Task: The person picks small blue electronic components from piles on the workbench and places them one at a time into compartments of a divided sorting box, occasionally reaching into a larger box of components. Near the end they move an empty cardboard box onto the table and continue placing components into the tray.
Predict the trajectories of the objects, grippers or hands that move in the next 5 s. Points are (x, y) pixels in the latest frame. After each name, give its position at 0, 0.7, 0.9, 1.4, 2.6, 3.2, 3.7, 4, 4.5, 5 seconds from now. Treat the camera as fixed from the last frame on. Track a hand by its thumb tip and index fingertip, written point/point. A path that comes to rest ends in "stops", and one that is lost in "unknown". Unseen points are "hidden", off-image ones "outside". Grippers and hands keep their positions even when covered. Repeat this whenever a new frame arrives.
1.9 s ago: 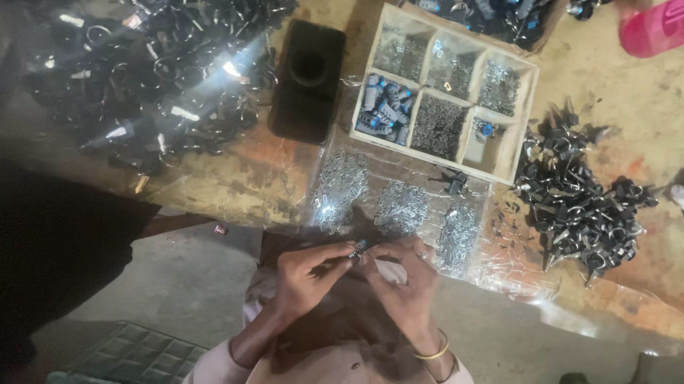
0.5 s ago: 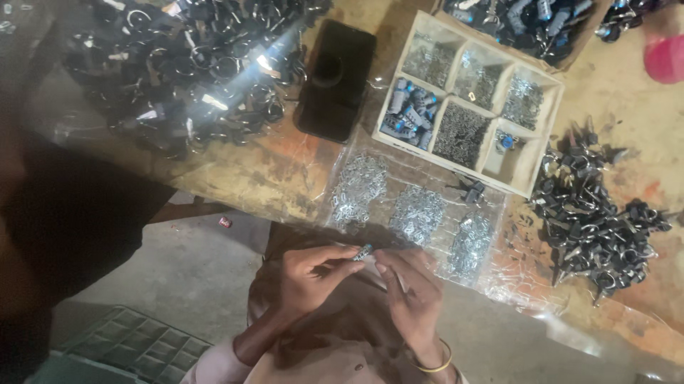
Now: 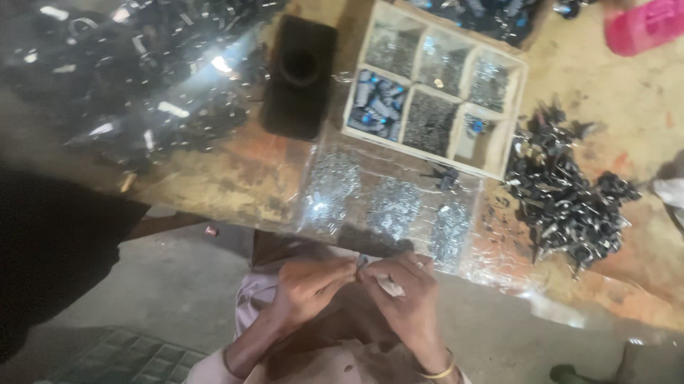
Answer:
grey lock cylinder with blue cap: (360, 261) (341, 255) (341, 251) (352, 247) (351, 247) (359, 268) (344, 260) (357, 261) (347, 263) hidden
black-headed key set: (442, 177) (442, 177) (442, 177) (442, 177) (442, 177) (442, 177) (479, 204) (412, 258) (390, 264) hidden
left hand: (350, 277)/(351, 264) (334, 268)/(332, 250) (334, 265)/(332, 246) (343, 260)/(343, 241) (342, 262)/(343, 243) (345, 279)/(354, 268) (347, 264)/(344, 249) (358, 267)/(355, 252) (349, 269)/(346, 255) (314, 267)/(325, 262)
right hand: (367, 277)/(372, 269) (393, 259)/(422, 228) (392, 269)/(407, 246) (371, 265)/(370, 257) (366, 267)/(363, 255) (356, 281)/(363, 261) (469, 211)/(483, 201) (408, 263)/(415, 247) (380, 268)/(381, 253) (422, 355)/(412, 347)

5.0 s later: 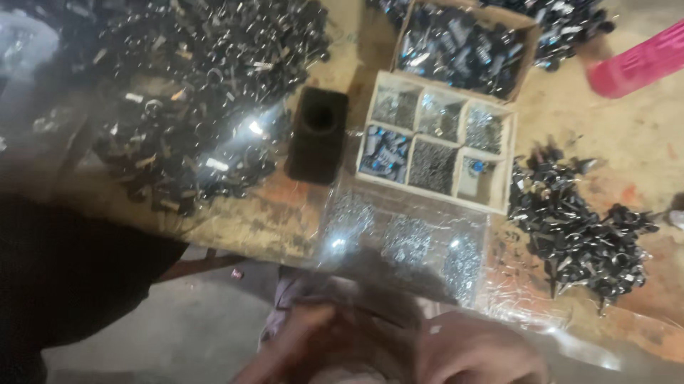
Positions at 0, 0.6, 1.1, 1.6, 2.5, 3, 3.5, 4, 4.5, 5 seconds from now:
black-headed key set: hidden hidden hidden hidden (554, 254) (456, 220) (453, 219) (449, 217) hidden hidden
left hand: (338, 308)/(349, 302) (314, 261)/(304, 266) (325, 295)/(325, 288) (337, 261)/(339, 250) (384, 163)/(379, 153) (384, 164)/(412, 141) (422, 170)/(426, 154) (417, 172)/(421, 155) (419, 179)/(420, 163) (421, 176)/(421, 161)
right hand: outside/(434, 381) (563, 270)/(581, 259) (552, 267)/(570, 251) (560, 261)/(566, 254) (553, 249)/(566, 238) (462, 229)/(463, 219) (438, 179)/(444, 170) (446, 165)/(447, 159) (435, 172)/(429, 163) (439, 176)/(444, 167)

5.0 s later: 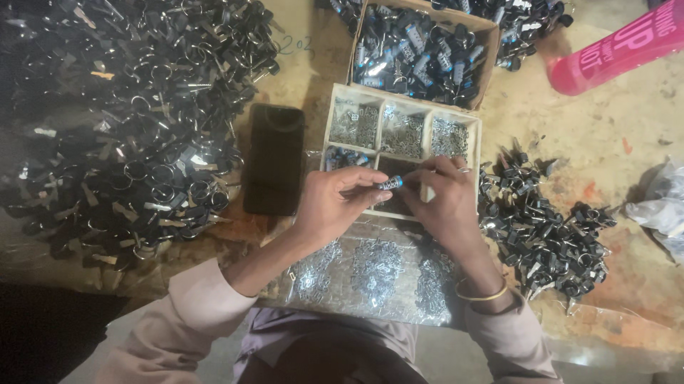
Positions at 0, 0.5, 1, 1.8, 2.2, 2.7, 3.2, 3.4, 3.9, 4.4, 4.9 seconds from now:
right hand: (404, 190)/(408, 181) (406, 185)/(405, 179) (396, 195)/(390, 186) (393, 195)/(390, 189) (405, 192)/(406, 181) (411, 178)/(412, 172) (399, 189)/(392, 184) (397, 191)/(391, 184) (407, 182)/(405, 168) (408, 182)/(401, 172) (409, 177)/(407, 171)

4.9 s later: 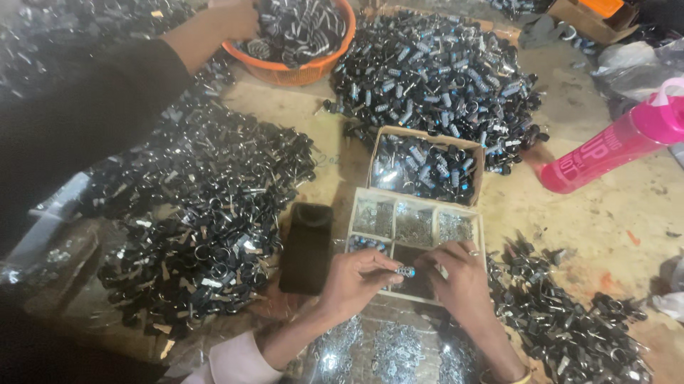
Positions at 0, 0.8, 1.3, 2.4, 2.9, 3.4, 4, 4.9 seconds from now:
grey lock cylinder with blue cap: (405, 272) (406, 278) (406, 277) (407, 273) (360, 382) outside outside outside
left hand: (396, 278)/(395, 270) (399, 283)/(400, 273) (400, 282)/(400, 273) (399, 278)/(398, 267) outside/(348, 375) outside outside outside
right hand: (426, 268)/(423, 262) (414, 275)/(411, 269) (418, 277)/(412, 270) (451, 334)/(451, 324) (475, 382)/(486, 380) (471, 353)/(471, 337) (482, 366)/(485, 344) outside

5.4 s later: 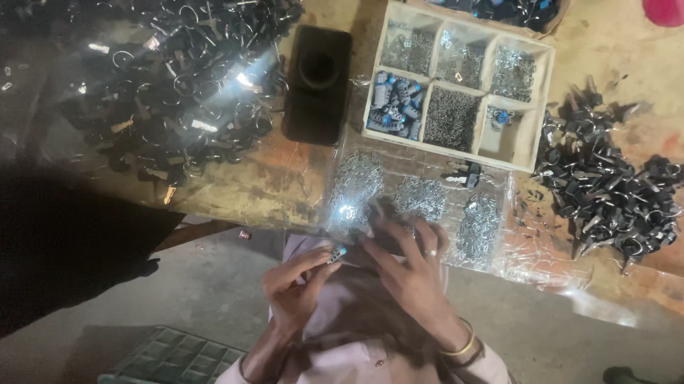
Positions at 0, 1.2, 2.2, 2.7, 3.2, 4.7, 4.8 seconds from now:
grey lock cylinder with blue cap: (337, 254) (385, 259) (389, 250) (383, 255) (369, 251) (362, 246) (362, 245)
left hand: (335, 265)/(328, 254) (379, 270)/(375, 256) (376, 261)/(376, 245) (372, 266)/(371, 252) (364, 261)/(359, 249) (358, 257)/(352, 243) (357, 256)/(351, 242)
right hand: (378, 261)/(364, 242) (428, 265)/(446, 242) (403, 266)/(407, 248) (400, 266)/(396, 244) (400, 267)/(397, 252) (390, 259)/(390, 247) (391, 259)/(397, 243)

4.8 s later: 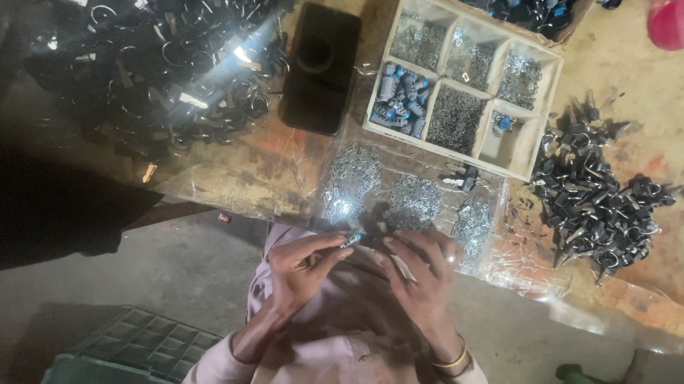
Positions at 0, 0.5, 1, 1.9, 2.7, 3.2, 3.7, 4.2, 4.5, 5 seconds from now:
grey lock cylinder with blue cap: (352, 240) (355, 240) (360, 237) (338, 236) (359, 236) (372, 258) (384, 257) (385, 273) (373, 258) (368, 259)
black-headed key set: (465, 178) (465, 178) (465, 178) (465, 178) (465, 178) (463, 172) (404, 268) (399, 282) (416, 256) (401, 267)
left hand: (346, 251)/(341, 236) (348, 250)/(344, 235) (345, 252)/(348, 235) (332, 248)/(327, 234) (347, 248)/(350, 241) (371, 264)/(374, 250) (373, 261)/(368, 252) (376, 269)/(343, 260) (365, 257)/(333, 254) (363, 259)/(330, 257)
right hand: (380, 256)/(388, 241) (382, 258)/(384, 248) (366, 250)/(372, 231) (365, 246)/(366, 238) (362, 251)/(371, 237) (434, 206)/(441, 189) (401, 267)/(417, 261) (391, 281)/(408, 282) (410, 266)/(419, 247) (406, 281)/(402, 269)

